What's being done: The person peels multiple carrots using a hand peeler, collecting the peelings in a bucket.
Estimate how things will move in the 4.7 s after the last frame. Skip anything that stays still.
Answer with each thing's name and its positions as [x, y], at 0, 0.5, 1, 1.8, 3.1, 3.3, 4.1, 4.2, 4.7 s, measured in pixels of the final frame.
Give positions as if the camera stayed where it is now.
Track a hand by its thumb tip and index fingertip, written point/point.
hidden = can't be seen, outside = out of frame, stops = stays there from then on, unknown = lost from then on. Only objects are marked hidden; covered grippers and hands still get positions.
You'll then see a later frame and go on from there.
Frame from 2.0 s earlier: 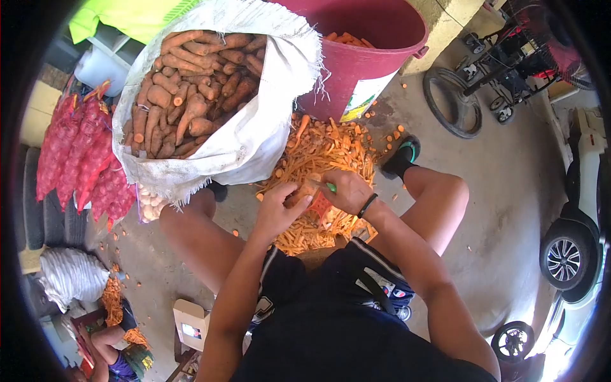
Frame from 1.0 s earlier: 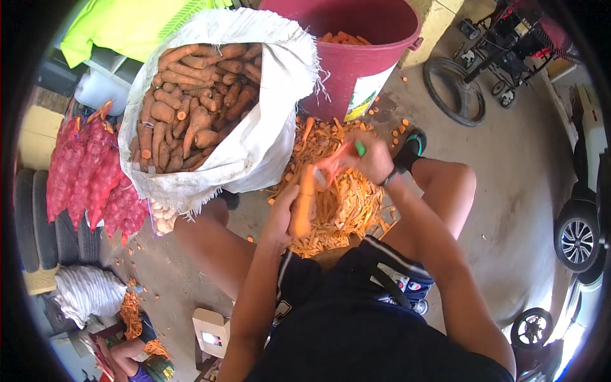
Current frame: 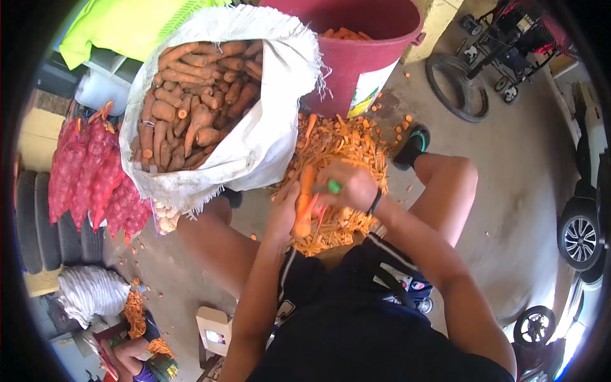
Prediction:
long carrot: [305, 201] [310, 209] [306, 210] [305, 208] [308, 207] [303, 200] [302, 202] [308, 209] [312, 215]
orange Y-shaped peeler: [317, 205] [331, 157] [337, 144] [333, 151] [332, 155] [317, 214] [313, 219] [323, 200] [332, 162]
small green-handled knife: [327, 187] [350, 140] [360, 132] [358, 137] [356, 136] [328, 191] [327, 200] [337, 178] [349, 142]
left hand: [295, 182]/[301, 173] [304, 191]/[308, 179] [299, 186]/[309, 178] [297, 187]/[308, 187] [300, 184]/[313, 184] [295, 180]/[301, 171] [298, 178]/[298, 166] [299, 189]/[300, 177] [308, 192]/[309, 178]
right hand: [320, 200]/[323, 178] [340, 152]/[351, 135] [345, 148]/[354, 132] [342, 153]/[352, 136] [340, 153]/[351, 132] [322, 207]/[324, 185] [325, 205]/[328, 182] [328, 193]/[333, 171] [340, 161]/[349, 142]

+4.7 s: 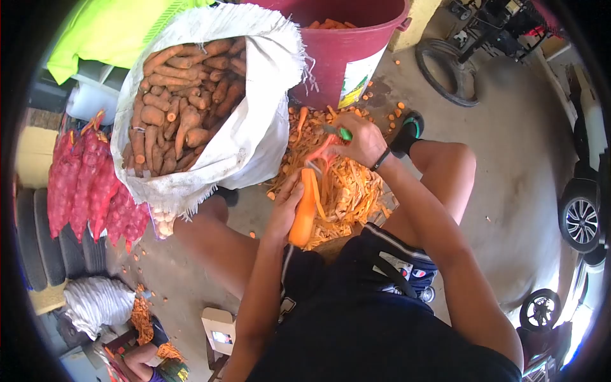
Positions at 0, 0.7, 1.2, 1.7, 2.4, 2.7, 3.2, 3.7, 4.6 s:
long carrot: [305, 208] [296, 198] [311, 189] [325, 192] [297, 180] [304, 186] [302, 191] [305, 198] hidden
orange Y-shaped peeler: [323, 153] [308, 213] [334, 166] [328, 177] [319, 194] [322, 200] [330, 191] [348, 197] [342, 204]
small green-handled knife: [338, 132] [319, 201] [336, 148] [327, 161] [323, 177] [324, 180] [325, 171] [339, 173] [331, 184]
left hand: [300, 185]/[301, 171] [290, 173]/[296, 163] [306, 185]/[313, 180] [330, 187]/[333, 179] [307, 181]/[306, 176] [315, 188]/[314, 184] [317, 188]/[308, 185] [317, 203]/[309, 192] [149, 124]/[143, 109]
right hand: [330, 152]/[338, 131] [312, 209]/[314, 185] [335, 156]/[337, 143] [332, 178]/[333, 165] [325, 182]/[322, 171] [325, 184]/[326, 174] [333, 175]/[338, 169] [348, 178]/[354, 177] [337, 193]/[342, 186]

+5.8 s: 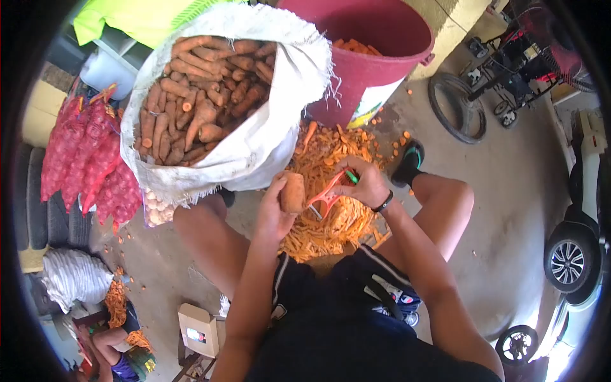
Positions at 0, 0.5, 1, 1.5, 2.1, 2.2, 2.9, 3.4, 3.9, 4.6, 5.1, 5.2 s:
short stubby carrot: [293, 192] [305, 211] [303, 209] [302, 209] [300, 207] [304, 213] [303, 215] [298, 208] [301, 214] [303, 214] [299, 200] [305, 203]
orange Y-shaped peeler: [326, 197] [334, 166] [329, 173] [317, 204] [315, 209] [324, 191] [325, 179] [316, 203] [324, 180] [326, 174] [334, 183] [331, 198]
small green-handled knife: [349, 176] [361, 150] [358, 156] [338, 181] [336, 189] [345, 172] [350, 161] [338, 184] [348, 163] [353, 157] [349, 167] [341, 179]
left hand: [278, 177]/[291, 172] [301, 190]/[310, 193] [296, 187]/[306, 191] [293, 186]/[303, 190] [294, 186]/[303, 188] [297, 190]/[307, 194] [299, 191]/[306, 196] [295, 188]/[304, 190] [295, 193]/[302, 197] [294, 192]/[304, 194] [291, 185]/[306, 189] [298, 189]/[309, 188]
right hand: [331, 193]/[341, 172] [341, 160]/[352, 143] [334, 173]/[344, 148] [323, 193]/[331, 167] [318, 208]/[324, 181] [326, 189]/[335, 165] [330, 180]/[337, 156] [322, 199]/[326, 172] [327, 182]/[337, 159] [330, 176]/[339, 154] [340, 176]/[346, 163] [338, 184]/[338, 174]

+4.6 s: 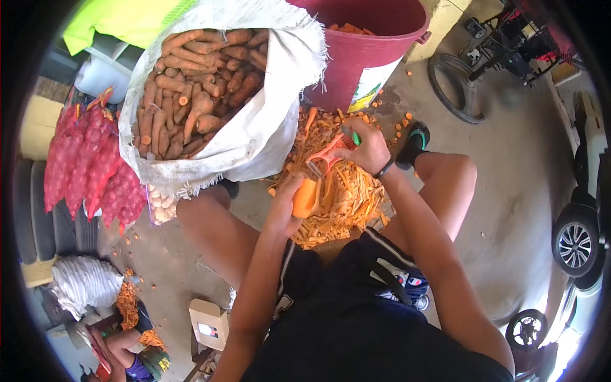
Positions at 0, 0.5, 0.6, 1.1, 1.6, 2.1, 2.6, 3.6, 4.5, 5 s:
short stubby carrot: [305, 198] [301, 184] [307, 186] [303, 182] [303, 185] [310, 188] [307, 175] [323, 57] hidden hidden
medium carrot with cut tip: [146, 126] [146, 126] [146, 126] [146, 126] [146, 126] [146, 126] [146, 126] [146, 126] [139, 125] [291, 165]
orange Y-shaped peeler: [327, 156] [336, 165] [334, 180] [318, 207] [318, 206] [338, 205] [322, 198] [342, 219] [361, 208] [326, 179]
small green-handled knife: [353, 137] [351, 148] [343, 161] [322, 187] [322, 186] [340, 182] [326, 179] [337, 194] [358, 185] [334, 154]
left hand: [295, 176]/[305, 178] [291, 168]/[307, 172] [298, 173]/[311, 171] [314, 184]/[309, 175] [314, 188]/[310, 179] [309, 182]/[303, 171] [317, 177]/[313, 173] [313, 70]/[325, 83] [137, 125]/[133, 126] [290, 153]/[289, 148]
right hand: [331, 157]/[339, 134] [342, 158]/[347, 144] [340, 166]/[340, 156] [322, 193]/[322, 183] [319, 190]/[320, 183] [338, 188]/[344, 186] [326, 185]/[327, 175] [341, 207]/[340, 192] [361, 194]/[358, 183] [335, 161]/[333, 149]

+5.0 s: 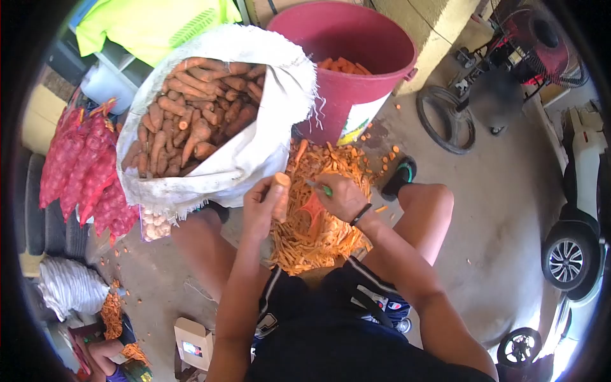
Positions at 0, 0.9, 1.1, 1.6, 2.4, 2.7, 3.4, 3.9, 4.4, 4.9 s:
medium carrot with cut tip: [280, 197] [301, 213] [287, 209] [297, 223] [290, 217] [293, 220] stops
orange Y-shaped peeler: [311, 210] [328, 221] [319, 219] [328, 176] [312, 202] [319, 184] [321, 183] [311, 213] [315, 200] [320, 188]
small green-handled knife: [320, 187] [327, 195] [331, 201] [354, 164] [335, 188] [346, 172] [350, 173] [332, 196] [339, 178] [345, 176]
left hand: [279, 186]/[279, 180] [302, 202]/[301, 197] [279, 191]/[289, 191] [292, 201]/[301, 199] [288, 195]/[300, 196] [288, 197]/[301, 200] [289, 199]/[300, 202] [291, 198]/[303, 201] [288, 200]/[302, 198] [292, 204]/[302, 207]
right hand: [320, 194]/[319, 183] [327, 208]/[331, 199] [322, 219]/[326, 202] [331, 179]/[341, 161] [318, 199]/[325, 181] [327, 182]/[336, 165] [329, 182]/[340, 165] [319, 202]/[327, 182] [319, 194]/[328, 171] [325, 188]/[337, 169]

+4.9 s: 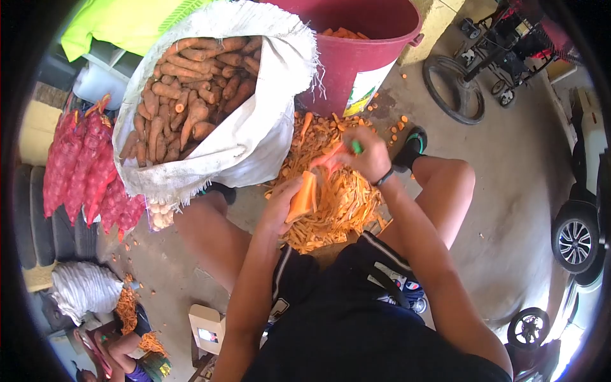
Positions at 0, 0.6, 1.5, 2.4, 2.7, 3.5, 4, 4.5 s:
orange Y-shaped peeler: [328, 159] [322, 178] [338, 175] [335, 191] [323, 206] [324, 206] [342, 202] [328, 203]
small green-handled knife: [354, 145] [343, 161] [342, 156] [334, 169] [318, 192] [322, 191] [333, 178] [329, 180]
left hand: [299, 179]/[310, 181] [297, 178]/[308, 178] [300, 204]/[310, 180] [315, 192]/[314, 188] [316, 198]/[314, 188] [319, 200]/[315, 193] [319, 208]/[315, 204] [318, 199]/[310, 177]
right hand: [334, 159]/[345, 138] [326, 175]/[334, 151] [345, 163]/[344, 154] [340, 174]/[345, 168] [325, 194]/[328, 182] [327, 193]/[333, 183] [341, 184]/[348, 185] [330, 184]/[335, 181]

